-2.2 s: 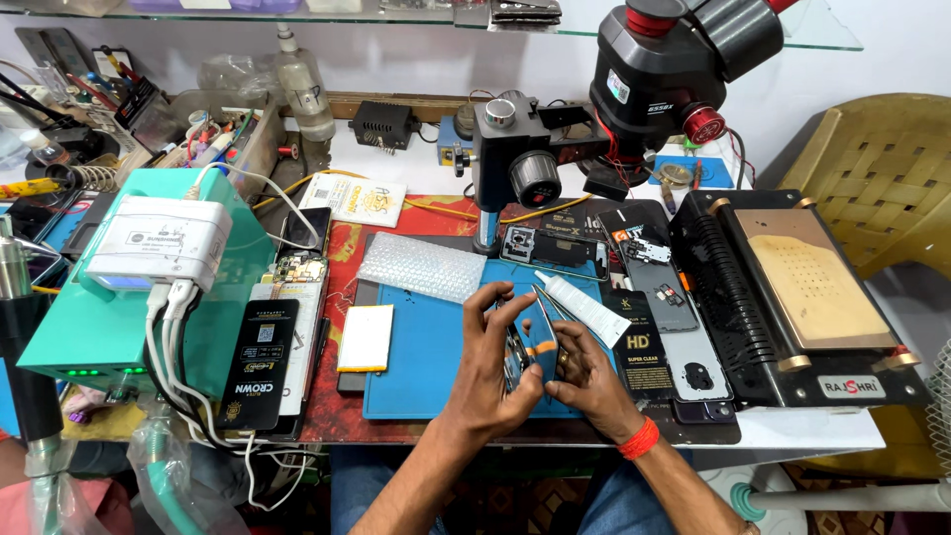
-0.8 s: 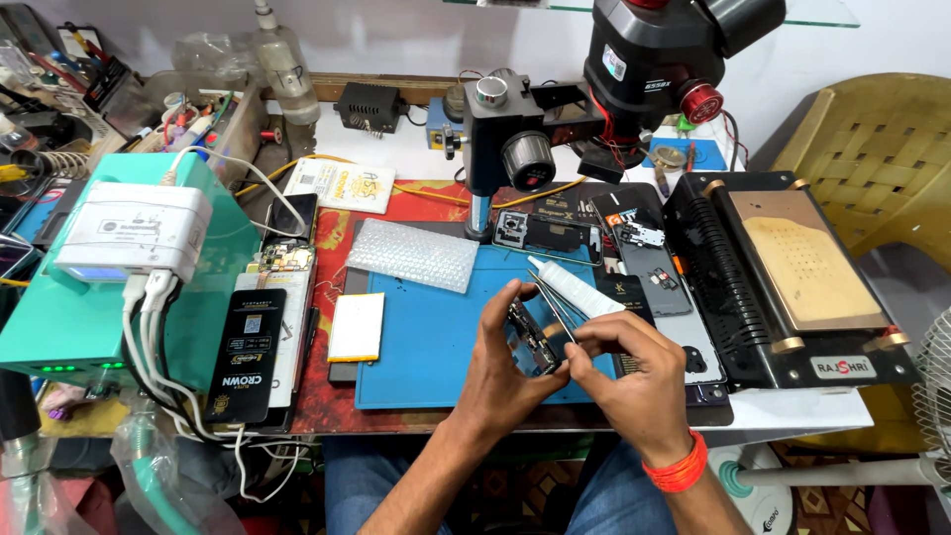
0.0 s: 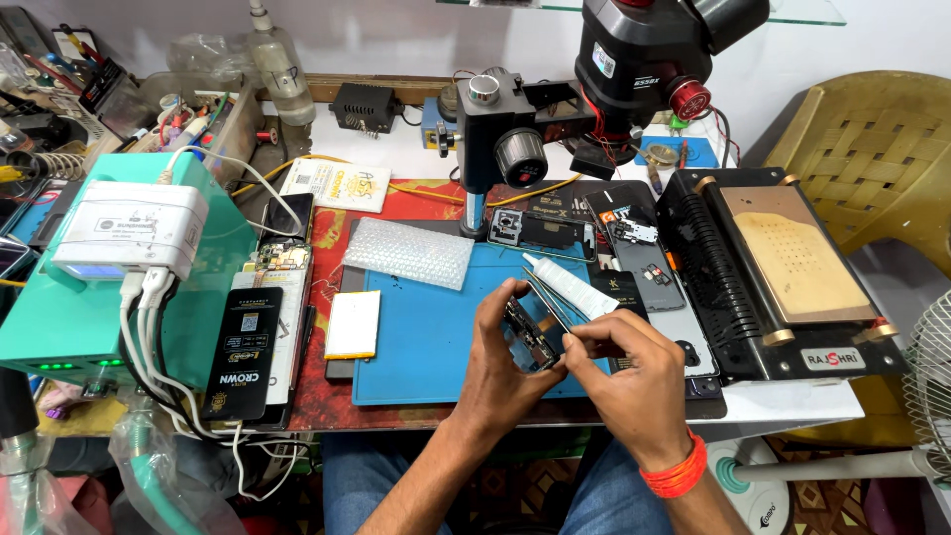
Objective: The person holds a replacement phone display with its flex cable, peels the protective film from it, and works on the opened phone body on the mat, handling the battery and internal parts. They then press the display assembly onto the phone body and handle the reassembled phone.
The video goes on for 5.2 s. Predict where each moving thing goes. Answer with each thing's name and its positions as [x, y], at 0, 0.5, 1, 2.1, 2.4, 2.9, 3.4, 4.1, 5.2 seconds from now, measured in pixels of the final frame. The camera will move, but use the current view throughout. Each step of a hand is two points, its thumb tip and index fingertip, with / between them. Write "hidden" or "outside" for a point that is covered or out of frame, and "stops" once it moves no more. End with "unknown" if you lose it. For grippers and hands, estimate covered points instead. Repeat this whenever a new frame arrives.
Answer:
opened phone body: [530, 334] [535, 337] [537, 338] [507, 333] [502, 331] [480, 325] stops
black replacement display with PREMIUM film: [542, 330] [547, 332] hidden [534, 325] [528, 327] [521, 326] [509, 328] [498, 329] [496, 330]
left hand: [570, 359]/[510, 282] [573, 364]/[517, 285] [577, 367]/[518, 286] [551, 368]/[501, 272] [549, 383]/[502, 267] [525, 391]/[483, 273] stops
right hand: [570, 338]/[575, 332] [567, 333]/[579, 335] [549, 303]/[558, 298] [550, 383]/[529, 294] [542, 380]/[521, 297] [529, 377]/[516, 291] [521, 383]/[501, 299] [513, 387]/[498, 302] [505, 388]/[495, 306]

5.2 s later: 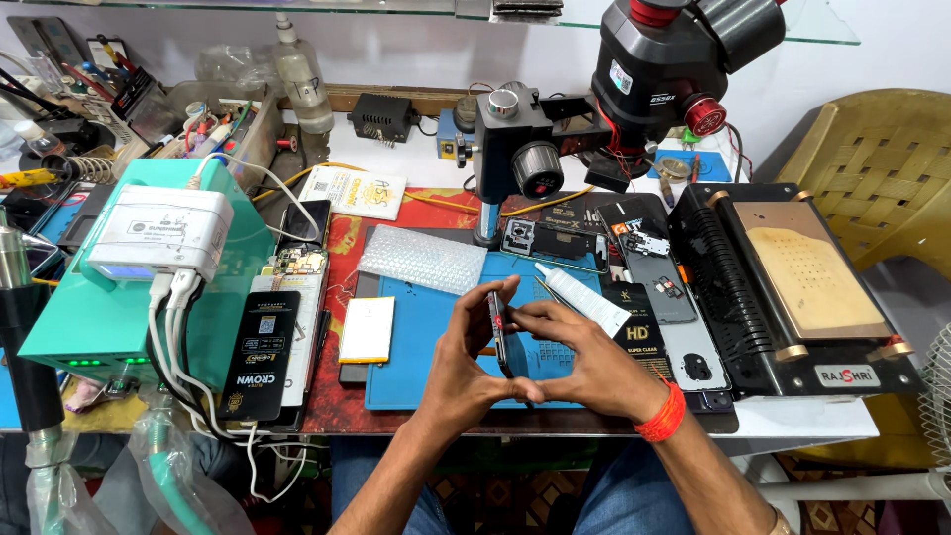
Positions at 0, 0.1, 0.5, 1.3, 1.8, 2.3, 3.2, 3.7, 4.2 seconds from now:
opened phone body: [498, 334] [493, 330] [511, 302] [527, 344] [534, 362] [539, 369] hidden hidden hidden
black replacement display with PREMIUM film: [511, 337] [510, 336] [523, 305] [530, 347] [535, 365] [540, 372] [474, 303] stops
left hand: [546, 399]/[502, 282] [544, 393]/[496, 279] [523, 331]/[503, 280] [510, 319]/[513, 303] [513, 322]/[520, 310] [515, 323]/[525, 313] [393, 279]/[409, 271] [386, 281]/[403, 270] [379, 282]/[398, 268]
right hand: [519, 396]/[510, 315] [516, 395]/[509, 312] [510, 359]/[536, 274] [539, 306]/[532, 277] [544, 304]/[534, 295] [548, 307]/[538, 296] [548, 343]/[553, 314] [551, 333]/[547, 333] [554, 339]/[554, 327]

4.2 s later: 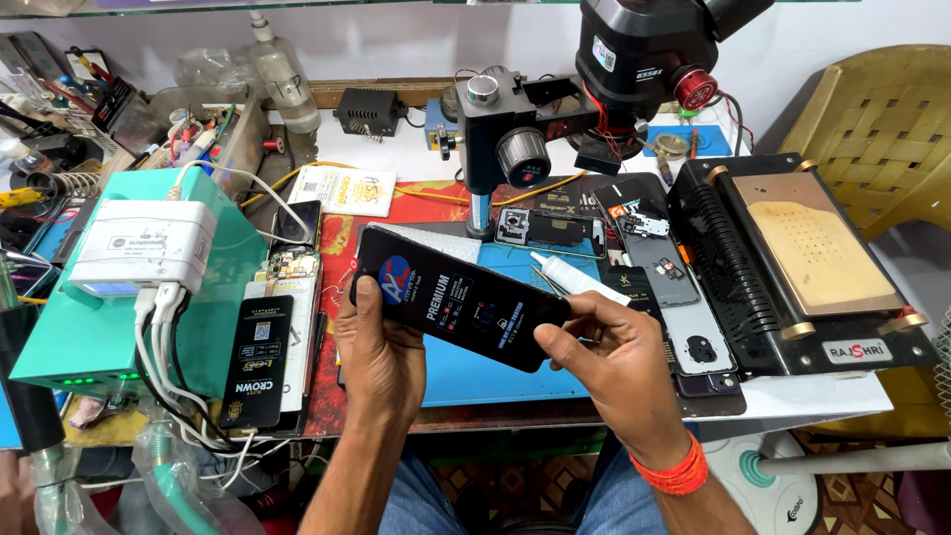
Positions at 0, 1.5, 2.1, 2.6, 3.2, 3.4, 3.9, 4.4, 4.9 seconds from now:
black replacement display with PREMIUM film: [461, 299] [450, 294] [463, 298] [464, 306] [469, 333] [470, 331] [505, 297] [515, 304] [516, 303]
left hand: [364, 283]/[383, 267] [346, 282]/[371, 274] [363, 285]/[388, 271] [382, 281]/[397, 273] [410, 281]/[426, 276] [415, 281]/[429, 273] [507, 333]/[481, 284] [513, 343]/[484, 289] [516, 344]/[487, 285]
right hand: [546, 332]/[547, 319] [612, 300]/[594, 309] [564, 312]/[557, 298] [569, 307]/[541, 323] [555, 352]/[542, 363] [554, 352]/[544, 368] [552, 346]/[537, 346] stops

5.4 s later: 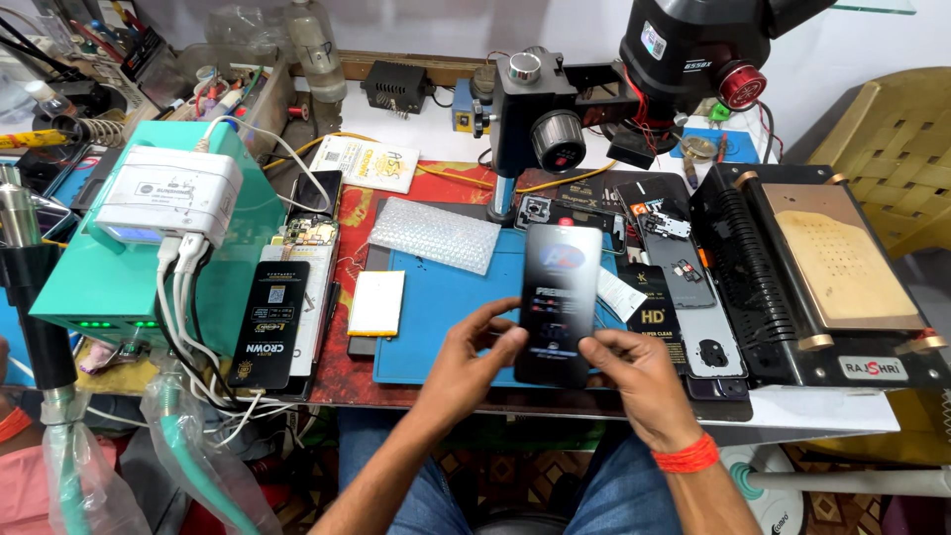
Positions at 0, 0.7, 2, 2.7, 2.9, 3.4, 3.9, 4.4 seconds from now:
black replacement display with PREMIUM film: [559, 305] [609, 292] hidden hidden hidden hidden hidden hidden
bubble wrap sleeve: [434, 236] [437, 235] [487, 299] hidden hidden hidden hidden hidden
left hand: [518, 334]/[516, 302] [435, 260]/[459, 224] [482, 377]/[473, 287] [481, 369]/[492, 298] [487, 372]/[488, 311] stops
right hand: [588, 343]/[579, 344] [637, 332]/[625, 328] [541, 361]/[535, 285] [528, 350]/[525, 320] [508, 350]/[503, 331] [505, 350]/[497, 337] stops

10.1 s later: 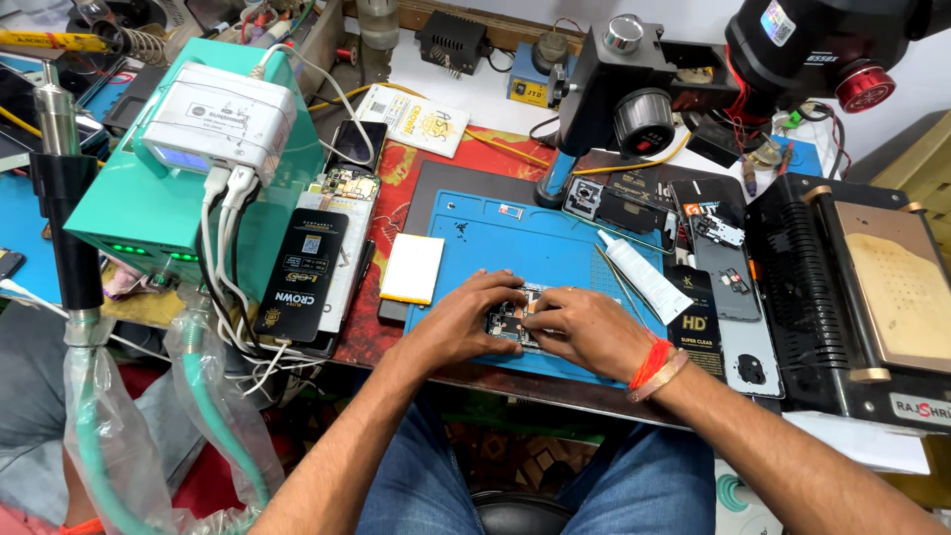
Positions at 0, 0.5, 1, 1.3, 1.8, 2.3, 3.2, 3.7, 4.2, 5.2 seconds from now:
left hand: [518, 356]/[523, 304] [518, 356]/[524, 304] [519, 356]/[525, 303] [519, 356]/[524, 304] [518, 356]/[523, 304] [518, 356]/[527, 304] [521, 356]/[524, 305] [519, 356]/[524, 298] [531, 357]/[537, 293] [535, 355]/[542, 289]

